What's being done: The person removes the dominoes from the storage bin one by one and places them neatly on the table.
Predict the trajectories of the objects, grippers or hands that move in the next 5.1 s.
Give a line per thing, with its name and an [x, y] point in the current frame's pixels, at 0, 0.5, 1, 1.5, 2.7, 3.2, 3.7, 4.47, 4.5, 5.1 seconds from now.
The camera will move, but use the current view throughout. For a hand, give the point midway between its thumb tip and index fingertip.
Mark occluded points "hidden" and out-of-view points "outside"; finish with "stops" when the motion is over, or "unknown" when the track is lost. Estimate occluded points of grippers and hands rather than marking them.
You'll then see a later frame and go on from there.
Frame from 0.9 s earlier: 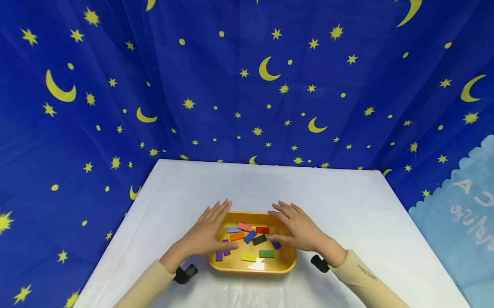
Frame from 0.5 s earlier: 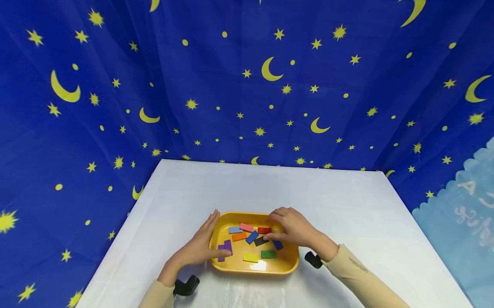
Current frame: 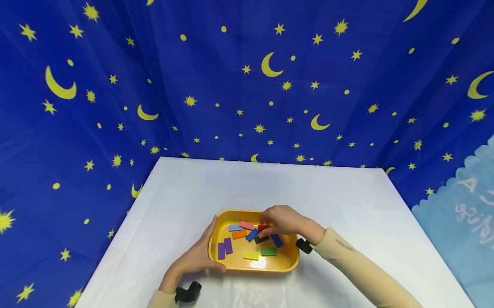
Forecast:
yellow domino: [251, 255] [251, 255] [251, 255] [250, 255] [249, 254] [250, 243] [269, 218] [304, 219] [304, 219] [304, 223]
right hand: [260, 233] [256, 245] [255, 254] [254, 258] [253, 256] [253, 242] [274, 218] [306, 218] [307, 218] [307, 223]

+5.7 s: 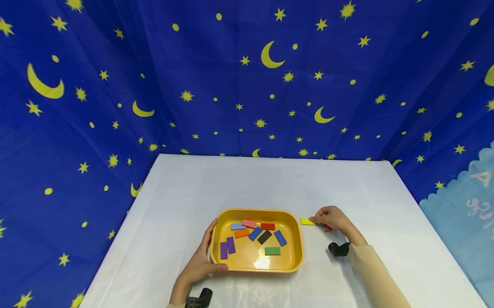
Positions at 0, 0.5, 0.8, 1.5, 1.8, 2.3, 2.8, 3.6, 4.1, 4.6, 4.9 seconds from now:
orange domino: [242, 233] [242, 233] [242, 233] [242, 233] [241, 233] [241, 232] [241, 232] [241, 234] [240, 235] [247, 219] [265, 204]
right hand: [312, 220] [304, 211] [276, 208] [244, 235] [245, 234] [244, 235] [244, 236] [244, 238] [243, 238] [249, 222] [269, 208]

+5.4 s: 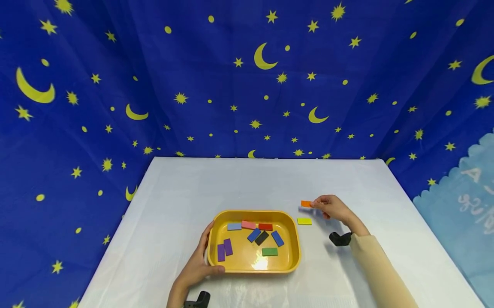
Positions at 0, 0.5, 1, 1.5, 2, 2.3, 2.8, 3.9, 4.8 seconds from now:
orange domino: [307, 204] [320, 216] [321, 220] stops
right hand: [310, 206] [323, 217] [324, 221] [325, 222] [326, 223] [325, 221] [303, 212] [226, 243] [232, 247]

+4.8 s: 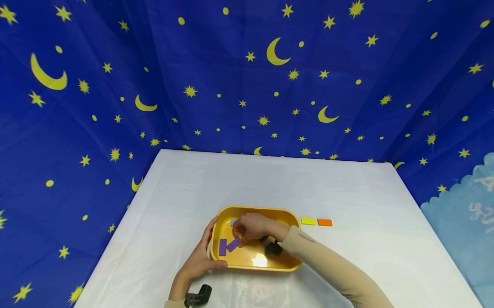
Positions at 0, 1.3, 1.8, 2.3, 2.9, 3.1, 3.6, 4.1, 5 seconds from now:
purple domino: [233, 245] [236, 239] [257, 224] [303, 205] [340, 217] [342, 220] stops
right hand: [236, 243] [240, 238] [259, 222] [307, 206] [343, 217] [345, 220] [347, 224] [348, 225] [344, 215]

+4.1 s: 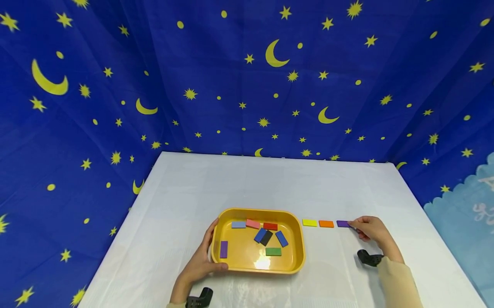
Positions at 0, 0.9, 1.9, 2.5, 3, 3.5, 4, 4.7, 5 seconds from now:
purple domino: [224, 249] [224, 249] [224, 249] [224, 250] [233, 245] [235, 244] stops
right hand: [350, 227] [346, 216] [228, 232] [223, 245] [236, 241] [237, 243] stops

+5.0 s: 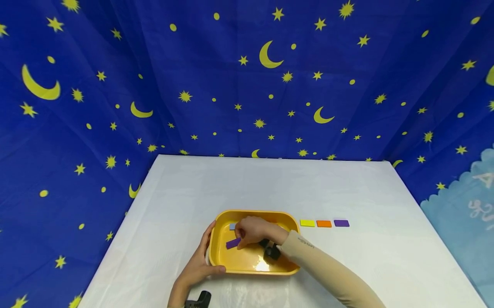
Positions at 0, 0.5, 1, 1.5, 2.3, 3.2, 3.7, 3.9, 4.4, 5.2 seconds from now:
purple domino: [233, 243] [234, 239] [255, 223] [313, 202] [357, 217] [358, 221] stops
right hand: [237, 244] [237, 239] [258, 223] [317, 204] [361, 219] [364, 223] [365, 223] [366, 220] [328, 197] [241, 229]

